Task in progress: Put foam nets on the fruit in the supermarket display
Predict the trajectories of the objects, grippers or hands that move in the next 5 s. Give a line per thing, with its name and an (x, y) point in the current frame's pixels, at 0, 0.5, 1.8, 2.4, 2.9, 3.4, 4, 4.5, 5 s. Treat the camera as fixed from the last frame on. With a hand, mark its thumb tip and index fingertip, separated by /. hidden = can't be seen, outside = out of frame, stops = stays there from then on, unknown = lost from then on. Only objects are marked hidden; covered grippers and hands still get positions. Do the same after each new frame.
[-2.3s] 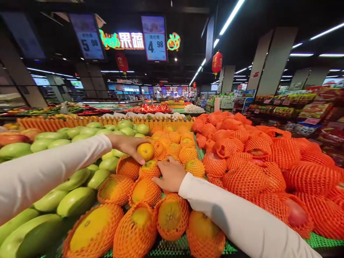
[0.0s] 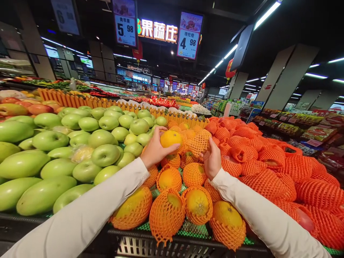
orange: (171, 140) (182, 161) (181, 160) (182, 160) (181, 161) (189, 150) (179, 143) (178, 151) (189, 128)
orange foam net: (200, 142) hidden (176, 161) (177, 162) (179, 163) (189, 152) (182, 143) (179, 151) (190, 132)
left hand: (180, 147)/(170, 133) (183, 158)/(185, 149) (179, 148)/(173, 152) (173, 151)/(171, 152) (168, 159)/(169, 153) (186, 158)/(186, 140) (188, 154)/(176, 130) (183, 145)/(180, 149) (194, 133)/(184, 124)

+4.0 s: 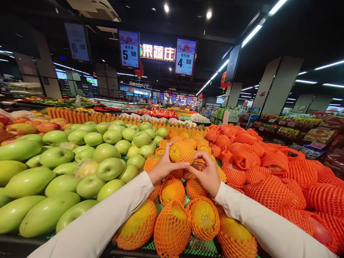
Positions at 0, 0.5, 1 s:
orange: (181, 153) (180, 160) (189, 137)
orange foam net: (184, 153) (181, 160) (191, 141)
left hand: (190, 163)/(177, 141) (184, 154)/(182, 159) (195, 142)/(185, 133)
right hand: (187, 164)/(194, 160) (186, 163)/(192, 163) (177, 186)/(179, 183)

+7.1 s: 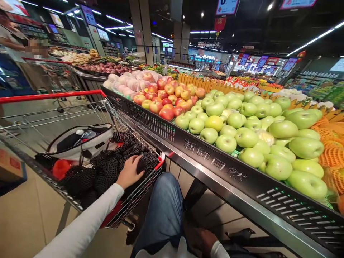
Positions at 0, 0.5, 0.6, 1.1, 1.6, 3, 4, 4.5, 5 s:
bunch of black foam nets: (135, 156) (112, 134) (105, 112) (298, 94) (286, 110) (291, 104) stops
black foam net: hidden hidden hidden hidden hidden (317, 121) (304, 123) (298, 124) (290, 121)
green apple: hidden hidden hidden hidden hidden hidden (292, 104) (304, 127) (303, 119)
left hand: (141, 171)/(141, 163) (109, 127)/(109, 129) (107, 107)/(107, 107) (267, 100)/(262, 97) (267, 134)/(276, 119) (298, 111)/(295, 111) (298, 94)/(287, 102) (318, 113)/(309, 122) (302, 107)/(302, 116)

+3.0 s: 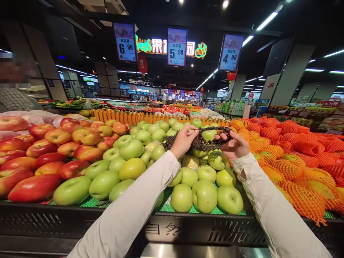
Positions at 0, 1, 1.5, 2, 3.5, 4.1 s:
black foam net: (211, 138) (207, 140) (203, 144) (197, 143) (198, 145) (209, 133)
green apple: hidden (194, 128) (207, 145) (203, 139) (204, 145) (215, 133)
left hand: (199, 132)/(198, 132) (191, 120)/(191, 126) (207, 133)/(209, 140) (199, 130)/(203, 135) (201, 132)/(198, 130) (201, 130)/(203, 129)
right hand: (228, 132)/(224, 134) (205, 146)/(209, 129) (201, 153)/(202, 130) (204, 147)/(206, 129) (195, 156)/(203, 134) (203, 139)/(214, 127)

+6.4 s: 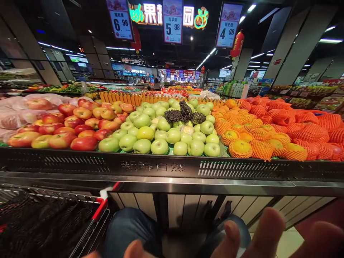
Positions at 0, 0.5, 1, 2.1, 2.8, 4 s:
bunch of black foam nets: (179, 113) (179, 113) (179, 113) (182, 107) (183, 104) (185, 106)
green apple: (207, 128) (207, 128) (207, 128) (207, 118) (192, 126) (192, 128)

